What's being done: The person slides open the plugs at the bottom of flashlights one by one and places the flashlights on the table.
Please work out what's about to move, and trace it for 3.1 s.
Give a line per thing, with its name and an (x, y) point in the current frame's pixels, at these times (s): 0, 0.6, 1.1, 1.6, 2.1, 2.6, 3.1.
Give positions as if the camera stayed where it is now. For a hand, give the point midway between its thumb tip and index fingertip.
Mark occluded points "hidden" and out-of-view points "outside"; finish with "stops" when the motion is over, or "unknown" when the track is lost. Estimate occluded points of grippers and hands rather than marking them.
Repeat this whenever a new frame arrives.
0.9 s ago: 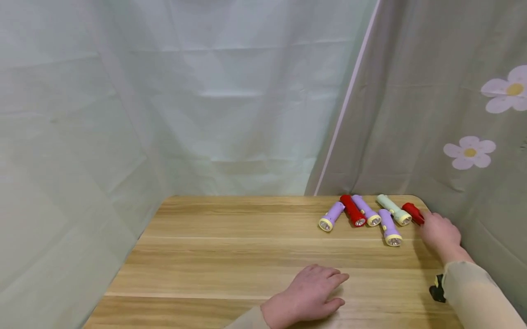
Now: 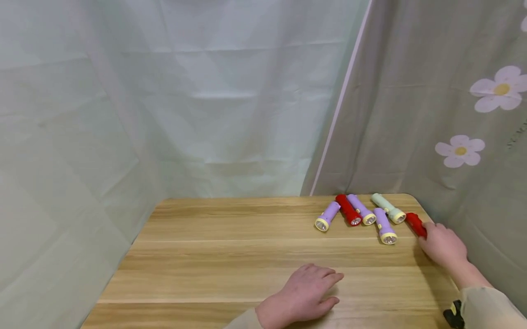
red flashlight: (421, 229) (420, 240) (419, 245) (416, 242) (416, 243) (415, 234) (387, 229)
left hand: (333, 289) (332, 291) (333, 293) (333, 288) (332, 288) (326, 284) (312, 273)
right hand: (417, 233) (417, 244) (415, 246) (409, 247) (409, 246) (409, 236) (377, 228)

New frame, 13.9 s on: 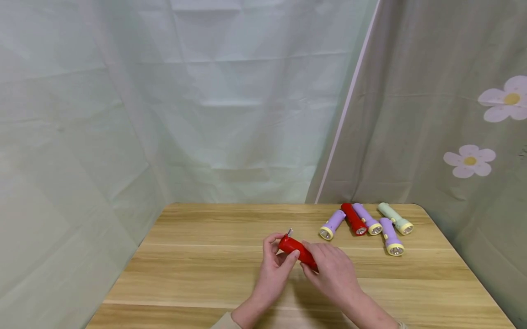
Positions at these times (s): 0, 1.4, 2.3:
red flashlight: (303, 254) (335, 253) (389, 256)
left hand: (283, 244) (295, 256) (317, 290)
right hand: (294, 255) (325, 254) (378, 259)

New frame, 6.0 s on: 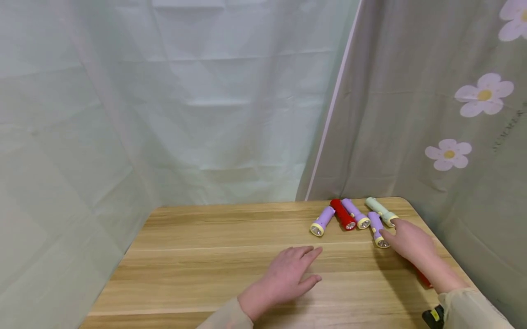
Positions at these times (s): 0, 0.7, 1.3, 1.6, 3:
purple flashlight with yellow rim: (378, 229) (377, 225) (376, 224) (375, 224) (375, 215)
right hand: (378, 228) (370, 227) (369, 230) (369, 231) (368, 215)

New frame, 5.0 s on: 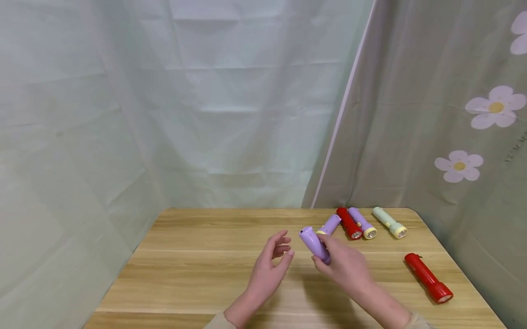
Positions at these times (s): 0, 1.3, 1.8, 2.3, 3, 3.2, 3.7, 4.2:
purple flashlight with yellow rim: (317, 248) (302, 249) (301, 250) (300, 251) stops
right hand: (306, 250) (292, 250) (291, 251) (290, 252) stops

